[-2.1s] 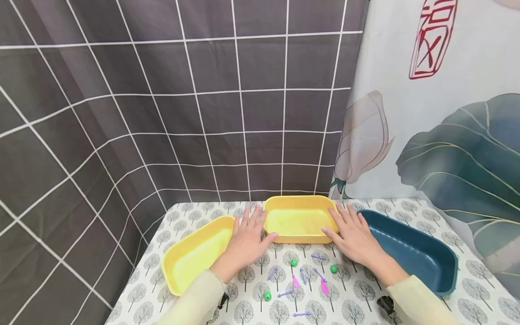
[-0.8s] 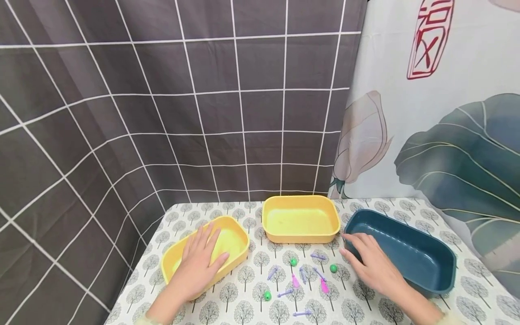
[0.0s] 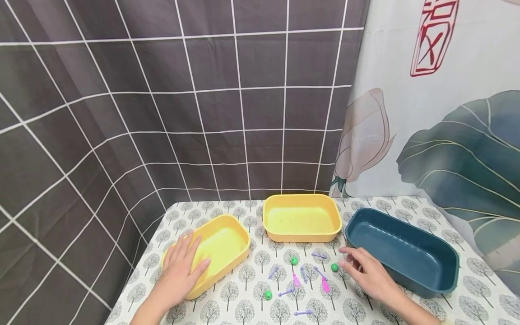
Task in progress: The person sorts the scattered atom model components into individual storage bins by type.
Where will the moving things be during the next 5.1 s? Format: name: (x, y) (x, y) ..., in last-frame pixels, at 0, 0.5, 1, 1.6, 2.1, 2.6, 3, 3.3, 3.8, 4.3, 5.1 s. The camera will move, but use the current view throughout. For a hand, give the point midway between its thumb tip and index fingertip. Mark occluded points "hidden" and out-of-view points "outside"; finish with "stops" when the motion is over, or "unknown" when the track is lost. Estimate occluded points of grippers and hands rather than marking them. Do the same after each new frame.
green atom ball: (335, 267) (335, 267) (335, 267) (335, 267) (335, 266) (338, 264) (329, 257) (319, 252) (295, 245) (272, 241) (232, 237)
left hand: (206, 249) (199, 252) (194, 254) unknown
right hand: (343, 258) (340, 265) (337, 268) (337, 271) (337, 271) (339, 268) (332, 262) (321, 256) (298, 250) (274, 246) (234, 242)

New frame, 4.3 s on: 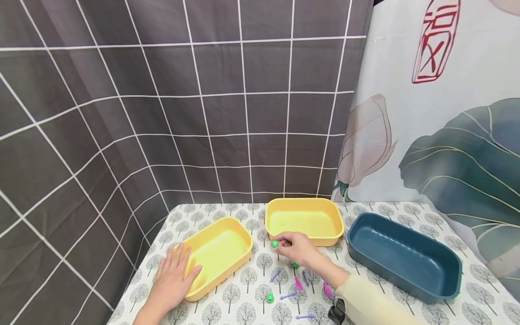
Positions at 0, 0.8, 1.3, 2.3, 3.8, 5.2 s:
green atom ball: (275, 244) (235, 238) (219, 238) hidden hidden (244, 248)
right hand: (277, 248) (237, 244) (220, 243) (250, 239) (299, 260) (298, 263)

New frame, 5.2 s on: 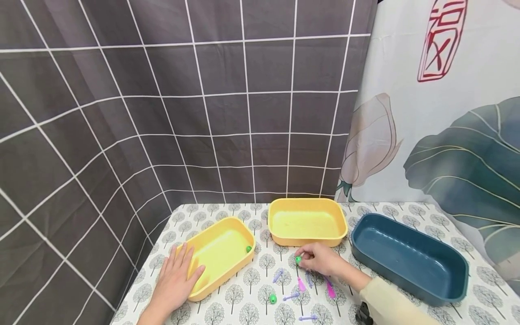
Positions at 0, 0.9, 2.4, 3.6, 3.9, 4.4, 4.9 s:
green atom ball: (298, 260) (281, 249) (253, 239) (225, 241) (224, 242) (214, 255) (214, 255)
right hand: (301, 264) (286, 253) (255, 243) (227, 242) (226, 242) (228, 238) (248, 236)

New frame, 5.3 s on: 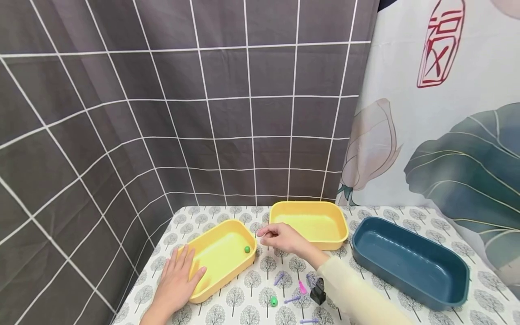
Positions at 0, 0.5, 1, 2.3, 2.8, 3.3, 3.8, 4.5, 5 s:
green atom ball: (274, 302) (274, 302) (274, 302) (274, 302) (273, 296) (273, 289) (271, 281) (266, 273) (261, 264)
right hand: (263, 241) (270, 257) (273, 289) (276, 307) (276, 304) (276, 296) (274, 289) (269, 279) (265, 271)

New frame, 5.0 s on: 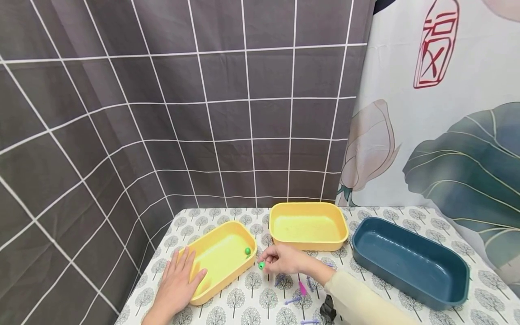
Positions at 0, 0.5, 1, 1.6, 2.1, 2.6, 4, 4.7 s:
green atom ball: (262, 265) (255, 255) (247, 248) (236, 239) (230, 234) (230, 240) stops
right hand: (265, 272) (258, 262) (249, 253) (236, 244) (231, 239) (232, 235) (281, 238) (305, 246)

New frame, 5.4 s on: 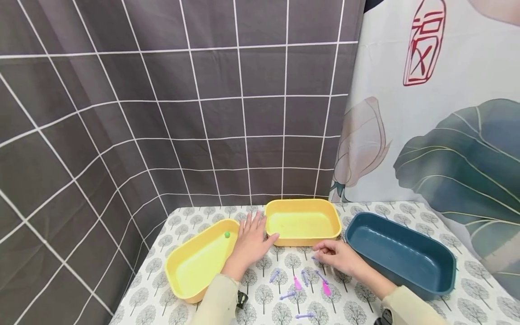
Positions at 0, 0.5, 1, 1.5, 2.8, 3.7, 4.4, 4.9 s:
purple bond rod: (318, 259) (318, 259) (319, 259) (319, 259) (316, 256) (314, 232) (307, 213) (308, 208)
right hand: (318, 256) (325, 262) (326, 264) (327, 265) (324, 260) (322, 235) (314, 215) (314, 210)

